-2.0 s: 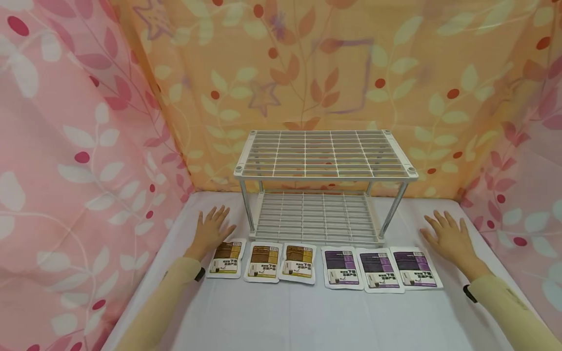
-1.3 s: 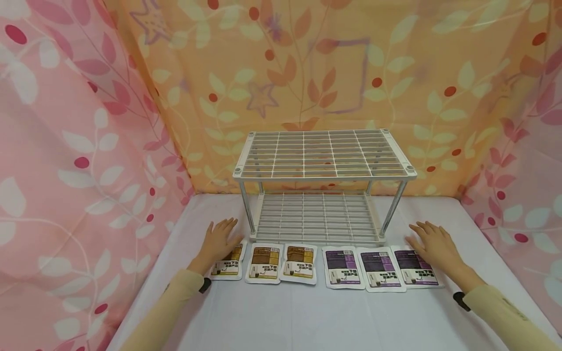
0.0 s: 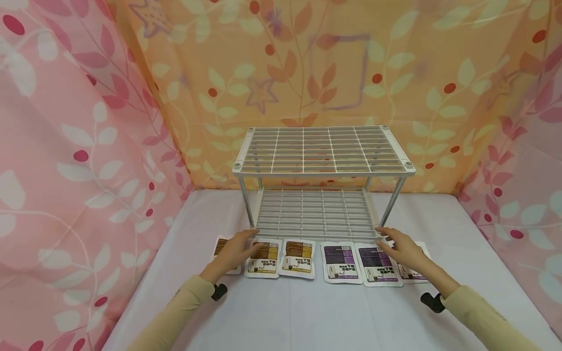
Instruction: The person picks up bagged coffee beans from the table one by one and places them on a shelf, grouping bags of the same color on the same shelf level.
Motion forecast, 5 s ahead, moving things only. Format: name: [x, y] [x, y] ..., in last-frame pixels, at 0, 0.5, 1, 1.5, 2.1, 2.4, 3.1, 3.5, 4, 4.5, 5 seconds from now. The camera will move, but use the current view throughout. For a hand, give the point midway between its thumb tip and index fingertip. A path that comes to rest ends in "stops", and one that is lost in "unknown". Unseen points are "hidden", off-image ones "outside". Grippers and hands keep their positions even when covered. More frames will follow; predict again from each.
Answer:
yellow and white coffee bag: [298, 259] [298, 259] [298, 259] [298, 259] [298, 259] [299, 260] [301, 258] [305, 253] [313, 242] [324, 232] [333, 221]
left hand: [259, 239] [268, 244] [276, 247] [283, 248] [287, 251] [289, 253] [291, 256] [295, 252] [303, 244] [312, 237] [320, 229]
right hand: [378, 237] [362, 239] [347, 244] [332, 247] [316, 253] [312, 256] [314, 258] [319, 254] [328, 244] [339, 233] [350, 225]

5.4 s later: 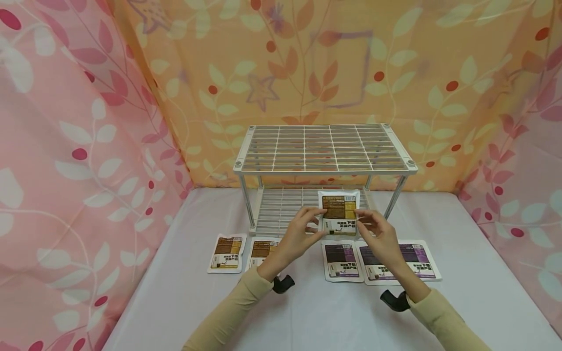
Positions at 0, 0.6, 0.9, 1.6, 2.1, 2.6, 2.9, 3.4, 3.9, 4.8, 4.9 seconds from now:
yellow and white coffee bag: [339, 214] [348, 206] [354, 202] [365, 190] [372, 181] [376, 172] [378, 168] [381, 162] [380, 157] [382, 151] [382, 151]
left hand: [327, 223] [333, 217] [338, 213] [347, 203] [351, 198] [357, 193] [363, 189] [371, 181] [372, 172] [375, 164] [375, 164]
right hand: [356, 219] [362, 216] [368, 214] [381, 206] [385, 202] [390, 194] [394, 190] [399, 181] [399, 170] [401, 161] [400, 161]

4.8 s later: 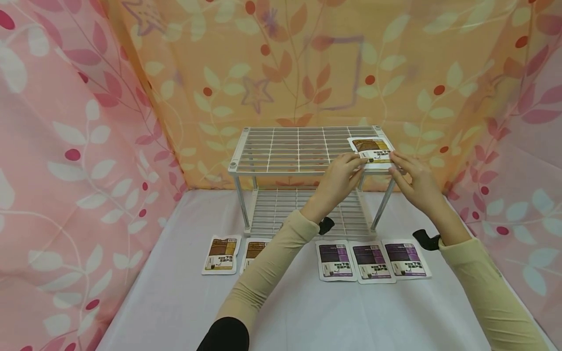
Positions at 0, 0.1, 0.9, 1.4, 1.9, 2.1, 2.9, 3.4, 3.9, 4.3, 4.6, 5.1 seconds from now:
left hand: [367, 165] [367, 165] [361, 171] [353, 183] [339, 197] [333, 201] [310, 220] [293, 231] [277, 238] [269, 240] [263, 244] [255, 251]
right hand: [392, 162] [391, 162] [379, 169] [369, 180] [359, 190] [354, 194] [327, 216] [311, 228] [298, 235] [290, 243] [287, 247] [280, 252]

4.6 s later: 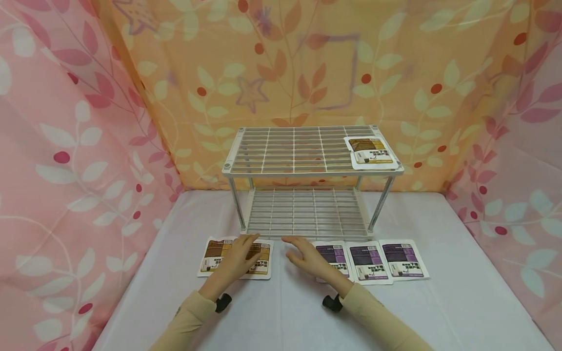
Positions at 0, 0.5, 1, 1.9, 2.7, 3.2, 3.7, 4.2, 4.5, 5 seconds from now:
yellow and white coffee bag: [256, 259] [256, 259] [255, 259] [260, 259] [262, 258] [269, 250] [278, 244] [287, 239] [292, 235] [299, 229]
left hand: [258, 246] [250, 253] [250, 256] [251, 261] [253, 262] [260, 257] [268, 252] [278, 249] [282, 246] [288, 240]
right hand: [283, 248] [276, 254] [270, 260] [268, 264] [276, 258] [283, 257] [290, 254] [298, 250] [303, 247] [310, 242]

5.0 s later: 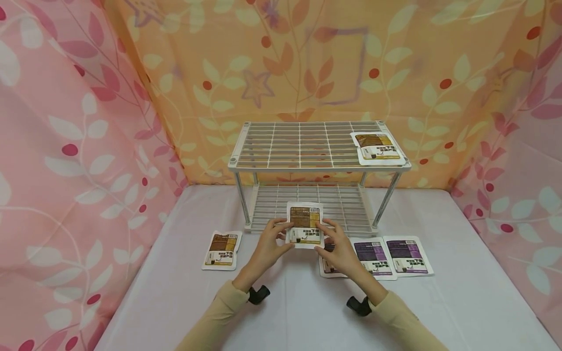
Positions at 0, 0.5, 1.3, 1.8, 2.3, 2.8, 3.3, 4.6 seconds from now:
yellow and white coffee bag: [305, 224] [309, 216] [314, 204] [317, 195] [318, 183] [318, 170] [319, 162] [319, 153]
left hand: [293, 235] [298, 229] [301, 220] [302, 213] [304, 204] [305, 194] [307, 184] [310, 165]
right hand: [315, 237] [320, 230] [324, 221] [328, 216] [330, 205] [330, 192] [330, 180] [330, 162]

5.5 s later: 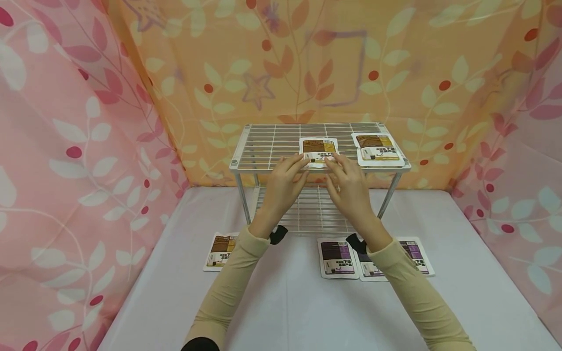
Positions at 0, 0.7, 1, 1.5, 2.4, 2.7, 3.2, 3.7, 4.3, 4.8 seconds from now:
left hand: [309, 166] [302, 181] [296, 190] [287, 201] [266, 220] [257, 227] [242, 237] [227, 243] [216, 250] [217, 252]
right hand: [325, 168] [312, 185] [307, 193] [295, 208] [277, 228] [272, 235] [263, 245] [254, 251] [243, 255] [238, 258]

